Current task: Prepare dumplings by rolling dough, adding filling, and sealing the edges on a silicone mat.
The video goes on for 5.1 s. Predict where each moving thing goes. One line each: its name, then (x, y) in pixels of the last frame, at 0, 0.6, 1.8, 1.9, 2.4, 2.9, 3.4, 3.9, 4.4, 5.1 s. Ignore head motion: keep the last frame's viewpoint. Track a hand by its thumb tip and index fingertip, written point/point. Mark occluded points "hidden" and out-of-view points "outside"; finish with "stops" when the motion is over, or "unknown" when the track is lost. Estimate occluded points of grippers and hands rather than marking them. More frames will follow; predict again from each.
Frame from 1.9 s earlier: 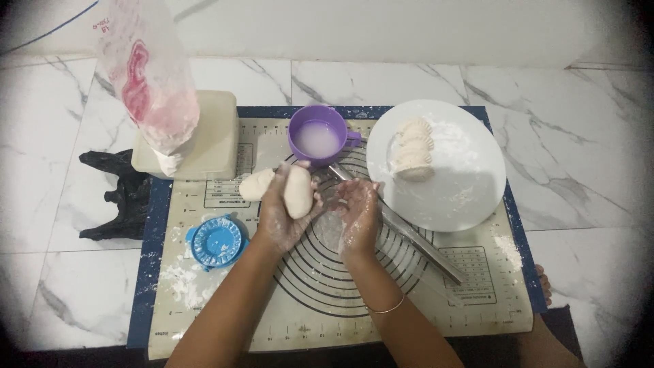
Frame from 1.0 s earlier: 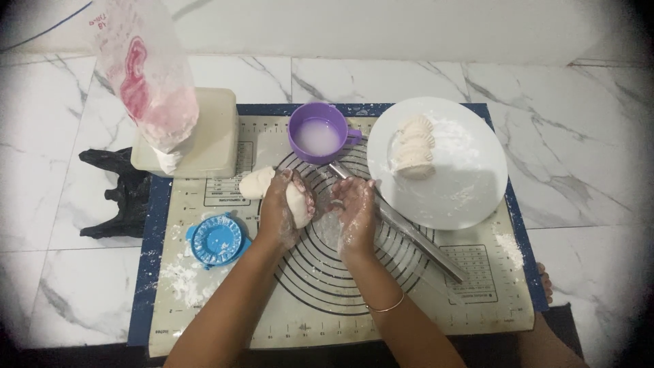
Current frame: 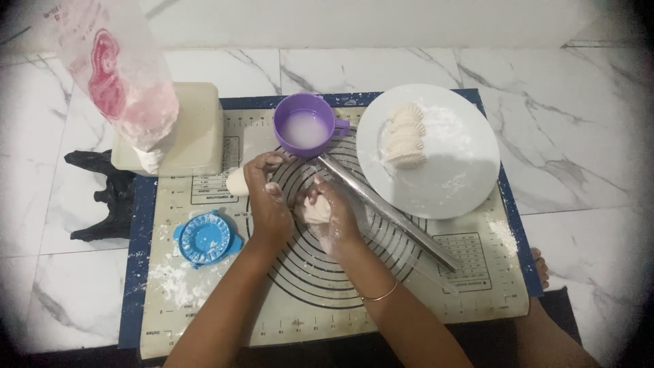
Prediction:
smooth oval lump of white dough: (317, 211) (322, 213) (319, 201) (321, 200) (322, 212) (321, 204) (321, 195) (286, 192) (279, 205) (275, 201)
left hand: (270, 184)/(283, 159) (254, 177)/(285, 165) (234, 168)/(269, 163) (236, 166)/(269, 162) (243, 159)/(274, 164) (272, 163)/(292, 170) (272, 168)/(315, 160) (236, 167)/(282, 182) (251, 161)/(286, 196) (244, 160)/(274, 189)
right hand: (322, 178)/(317, 195) (322, 183)/(326, 203) (316, 173)/(312, 168) (318, 172)/(312, 170) (321, 176)/(318, 191) (325, 174)/(319, 185) (308, 180)/(315, 175) (304, 196)/(307, 172) (311, 197)/(303, 176) (313, 192)/(305, 176)

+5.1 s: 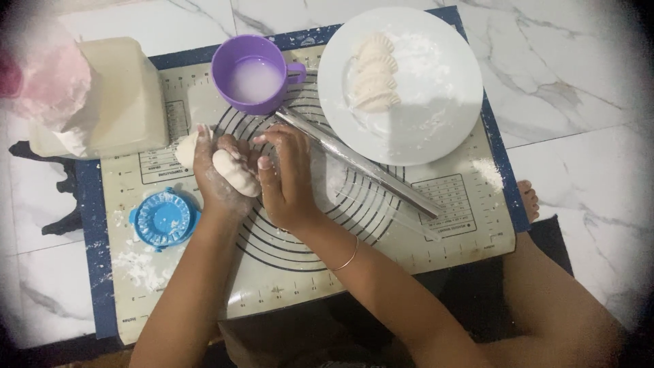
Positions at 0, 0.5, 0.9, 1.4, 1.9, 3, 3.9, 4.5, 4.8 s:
smooth oval lump of white dough: (236, 173) (251, 149) (253, 154) (259, 151) (248, 165) (242, 166) (298, 168) (292, 174) (291, 176)
left hand: (194, 128)/(232, 159) (205, 117)/(247, 117) (230, 128)/(252, 119) (239, 126)/(265, 111) (225, 123)/(244, 146) (251, 138)/(265, 169) (211, 150)/(249, 128) (214, 142)/(255, 134) (215, 138)/(255, 133)
right hand: (265, 157)/(257, 139) (274, 147)/(262, 136) (279, 150)/(267, 138) (282, 144)/(269, 132) (279, 150)/(269, 133) (278, 147)/(267, 131) (310, 118)/(298, 147) (292, 131)/(293, 155) (287, 135)/(293, 158)

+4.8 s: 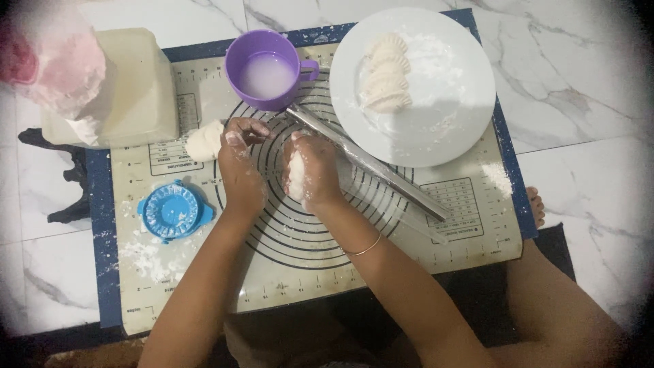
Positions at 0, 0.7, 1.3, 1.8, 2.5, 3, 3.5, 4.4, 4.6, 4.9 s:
smooth oval lump of white dough: (296, 175) (283, 157) (284, 157) (295, 170) (279, 140) (245, 157) (240, 162) (235, 166) stops
left hand: (223, 135)/(263, 131) (192, 137)/(242, 130) (179, 132)/(230, 126) (192, 122)/(234, 126) (248, 132)/(272, 106) (197, 121)/(242, 133) (174, 121)/(241, 146) (184, 119)/(232, 159) stops
right hand: (294, 133)/(300, 157) (297, 136)/(295, 139) (268, 140)/(270, 139) (298, 127)/(290, 151) (323, 125)/(291, 97) (338, 167)/(289, 133) (336, 155)/(285, 146) (327, 148)/(282, 153) (324, 149)/(279, 154) (321, 147)/(278, 152)

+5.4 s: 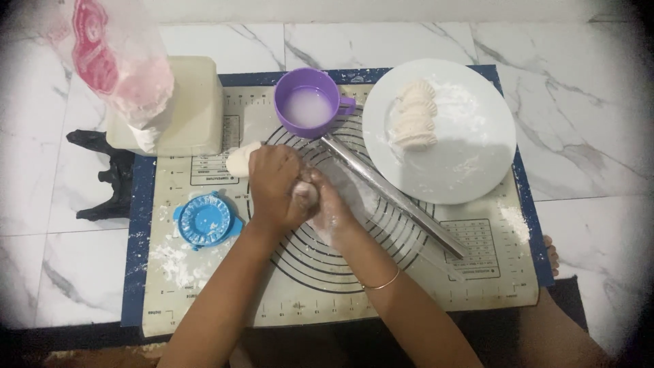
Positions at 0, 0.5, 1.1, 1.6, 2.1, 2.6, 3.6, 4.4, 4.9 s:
smooth oval lump of white dough: (300, 175) (327, 168) (333, 193) (334, 198) (334, 198) (324, 183) (332, 198) (324, 176) (281, 169)
left hand: (309, 183)/(308, 179) (244, 162)/(277, 151) (248, 150)/(281, 157) (249, 149)/(284, 159) (249, 149)/(283, 159) (251, 148)/(284, 158) (247, 146)/(280, 160) (303, 152)/(323, 151) (256, 147)/(281, 147)
right hand: (307, 165)/(303, 178) (343, 155)/(317, 137) (337, 148)/(329, 176) (332, 155)/(333, 180) (333, 160)/(334, 182) (346, 154)/(311, 151) (340, 152)/(327, 181) (370, 149)/(334, 143) (360, 205)/(314, 134)

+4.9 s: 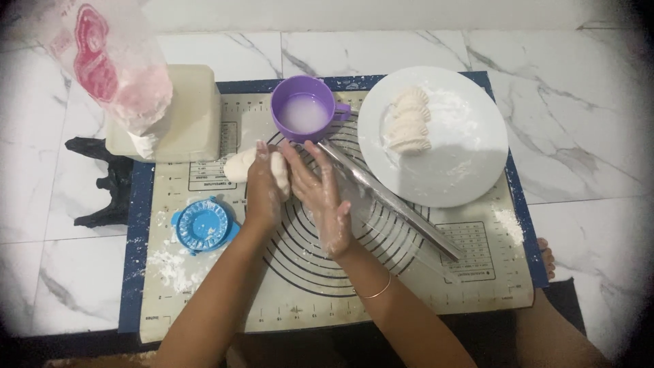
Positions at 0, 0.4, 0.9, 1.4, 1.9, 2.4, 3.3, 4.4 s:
smooth oval lump of white dough: (279, 172) (270, 180) (271, 181) (275, 171) (259, 175) (272, 173) (264, 176) (315, 203)
left hand: (254, 151)/(280, 150) (251, 144)/(275, 175) (259, 145)/(276, 175) (234, 137)/(281, 153) (211, 137)/(261, 165) (227, 138)/(272, 152) (234, 137)/(257, 158) (237, 151)/(277, 142)
right hand: (357, 206)/(312, 137) (379, 182)/(339, 138) (363, 181)/(324, 147) (360, 170)/(319, 149) (360, 167)/(320, 150) (363, 164)/(320, 150) (343, 163)/(309, 158) (324, 166)/(312, 181)

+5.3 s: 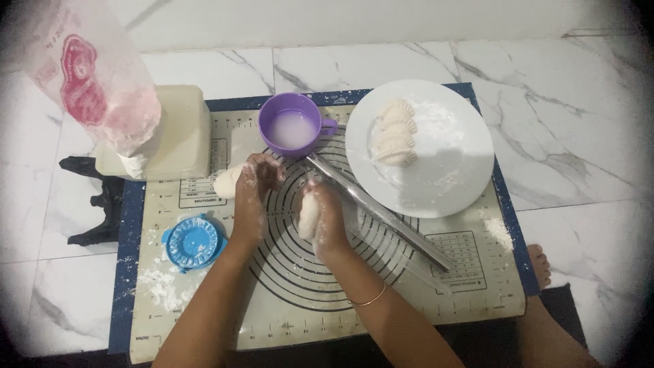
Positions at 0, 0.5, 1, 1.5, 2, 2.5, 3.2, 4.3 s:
smooth oval lump of white dough: (309, 216) (308, 217) (314, 212) (292, 203) (268, 194) (256, 197) (256, 171) (261, 191)
left hand: (241, 164)/(276, 166) (244, 161)/(277, 168) (309, 191)/(319, 178) (288, 179)/(293, 178) (258, 161)/(270, 190) (231, 162)/(255, 185) (228, 149)/(251, 146) (247, 153)/(262, 178)
right hand: (316, 185)/(310, 193) (312, 179)/(313, 199) (320, 176)/(320, 181) (295, 198)/(298, 177) (282, 220)/(280, 194) (292, 208)/(288, 186) (300, 198)/(293, 179) (308, 191)/(290, 184)

